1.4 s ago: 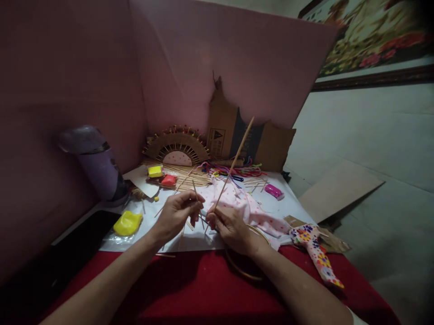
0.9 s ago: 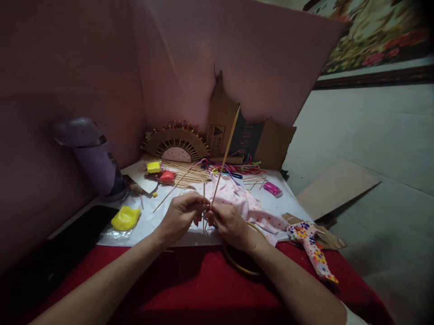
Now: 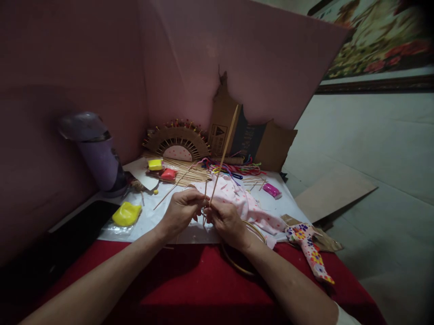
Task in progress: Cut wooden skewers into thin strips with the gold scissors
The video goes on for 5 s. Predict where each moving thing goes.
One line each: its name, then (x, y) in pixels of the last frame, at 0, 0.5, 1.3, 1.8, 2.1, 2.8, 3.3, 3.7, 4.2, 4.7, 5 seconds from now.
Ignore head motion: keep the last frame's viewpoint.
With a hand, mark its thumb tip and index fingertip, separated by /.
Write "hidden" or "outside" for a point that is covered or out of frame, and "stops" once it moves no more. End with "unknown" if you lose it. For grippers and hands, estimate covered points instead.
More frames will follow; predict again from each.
long wooden skewer: (222, 162) (213, 162) (214, 164) (212, 165) (217, 168) (217, 170) (220, 171) (225, 170) (231, 171) stops
short wooden skewer piece: (205, 202) (205, 201) (207, 202) (206, 202) (207, 210) (205, 213) (203, 218) hidden hidden hidden hidden
black smartphone: (69, 239) (69, 239) (80, 232) (68, 242) (57, 250) stops
left hand: (208, 202)/(207, 206) (209, 202)/(208, 205) (105, 225)/(111, 201) unknown
right hand: (207, 209)/(204, 217) (206, 210)/(202, 218) (204, 213)/(210, 224) (205, 214)/(210, 224) (205, 215)/(207, 223) (207, 215)/(206, 223) (205, 216)/(202, 220) (206, 217)/(206, 221) stops

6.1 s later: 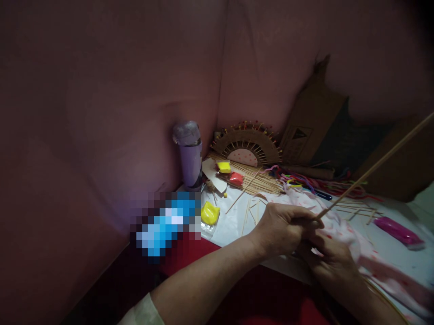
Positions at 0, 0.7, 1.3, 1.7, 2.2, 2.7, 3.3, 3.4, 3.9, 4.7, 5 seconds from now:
gold scissors: (340, 306) (340, 306) (340, 306) (340, 306) (340, 306) (340, 306) (340, 306) (340, 306) (321, 264) (393, 284) (380, 269)
long wooden skewer: (348, 192) (350, 189) (350, 189) (347, 191) (342, 192) (341, 193) (330, 184) (323, 182) (319, 181) (325, 183) (338, 199)
left hand: (321, 227)/(329, 230) (320, 228)/(327, 233) (331, 227)/(329, 232) (331, 226)/(324, 231) (336, 225)/(326, 230) (338, 224)/(330, 231) (331, 224)/(316, 224) (327, 222)/(314, 225) (324, 217)/(316, 220) (309, 205)/(302, 215) (318, 212)/(306, 225)
right hand: (296, 240)/(297, 246) (296, 240)/(296, 246) (294, 240)/(290, 241) (292, 239)/(290, 242) (292, 238)/(291, 244) (292, 238)/(289, 242) (290, 235)/(292, 243) (296, 236)/(296, 243) (358, 301)/(346, 284) outside/(390, 285) (382, 300)/(372, 270)

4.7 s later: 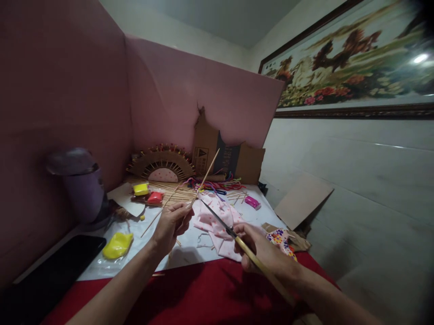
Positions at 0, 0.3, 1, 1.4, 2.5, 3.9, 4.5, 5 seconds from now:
gold scissors: (235, 237) (226, 231) (220, 227) (219, 228) (219, 229) (218, 225) (221, 226) (225, 225)
long wooden skewer: (200, 189) (207, 197) (207, 200) (206, 201) (204, 198) (208, 199) (176, 189) (182, 186)
left hand: (193, 206)/(191, 215) (198, 209)/(195, 221) (199, 209)/(195, 222) (199, 211)/(194, 223) (196, 208)/(195, 217) (200, 211)/(196, 220) (182, 197)/(179, 199) (190, 202)/(186, 205)
right hand: (236, 261)/(233, 238) (220, 248)/(225, 233) (214, 245)/(221, 229) (213, 244)/(219, 233) (211, 244)/(220, 234) (215, 238)/(216, 228) (215, 238)/(224, 225) (218, 238)/(225, 226)

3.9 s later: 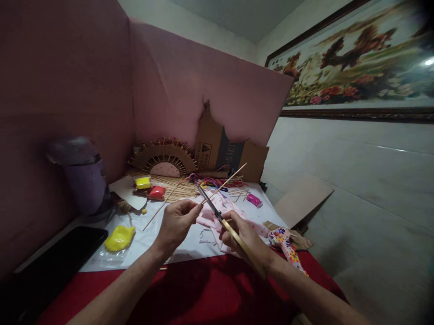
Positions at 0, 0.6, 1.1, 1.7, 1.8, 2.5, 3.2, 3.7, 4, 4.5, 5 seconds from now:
gold scissors: (224, 222) (225, 222) (228, 222) (238, 227) (237, 228) (229, 226) (227, 225) (227, 227) (228, 230) (228, 227) (226, 235)
long wooden skewer: (213, 195) (181, 183) (187, 181) (202, 181) (207, 182) (215, 200) (213, 200) (213, 200) (212, 200) (198, 186) (219, 190)
left hand: (204, 206)/(200, 215) (187, 192)/(184, 194) (195, 197)/(190, 200) (197, 199)/(191, 207) (199, 200)/(193, 211) (208, 208)/(201, 219) (208, 208)/(201, 220) (206, 208)/(202, 221) (205, 208)/(202, 220) (194, 197)/(190, 209) (203, 206)/(196, 217)
right hand: (220, 234)/(220, 225) (218, 234)/(226, 222) (222, 234)/(228, 222) (232, 242)/(235, 228) (231, 246)/(234, 230) (224, 243)/(226, 228) (222, 240)/(224, 228) (220, 242)/(227, 233) (221, 244)/(228, 236) (221, 243)/(227, 229) (231, 212)/(226, 208)

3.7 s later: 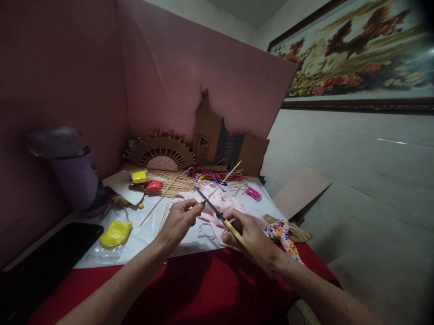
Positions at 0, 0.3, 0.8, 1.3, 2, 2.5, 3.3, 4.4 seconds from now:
long wooden skewer: (212, 194) (211, 194) (196, 180) (218, 184) (210, 203) (211, 204) hidden hidden
long wooden skewer: (160, 199) (160, 199) (160, 199) (160, 199) (160, 199) (160, 199) hidden (177, 187)
left hand: (205, 203)/(200, 215) (204, 203)/(200, 215) (192, 192)/(187, 204) (201, 201)/(194, 212) (203, 207)/(193, 214) (208, 207)/(197, 220) unknown
right hand: (219, 237)/(226, 228) (220, 239)/(227, 231) (219, 237)/(226, 223) (230, 207)/(226, 202) (214, 203)/(217, 205) (212, 206)/(215, 209) (217, 186)/(216, 190) (236, 193)/(231, 194)

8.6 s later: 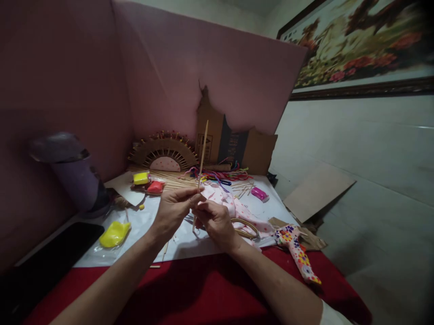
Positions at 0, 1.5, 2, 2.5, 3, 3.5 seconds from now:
gold scissors: (241, 227) (240, 214) (243, 206) (221, 218) (215, 218) (212, 221)
long wooden skewer: (201, 170) (188, 183) (186, 183) (194, 184) (200, 191) (202, 192)
left hand: (203, 196)/(204, 189) (188, 196)/(189, 201) (185, 196)/(187, 201) (190, 203)/(192, 208) (192, 211)/(195, 213) (193, 211)/(197, 213)
right hand: (195, 211)/(195, 218) (239, 230)/(234, 216) (239, 218)/(237, 210) (211, 235)/(216, 223) (205, 234)/(208, 220) (199, 236)/(210, 229)

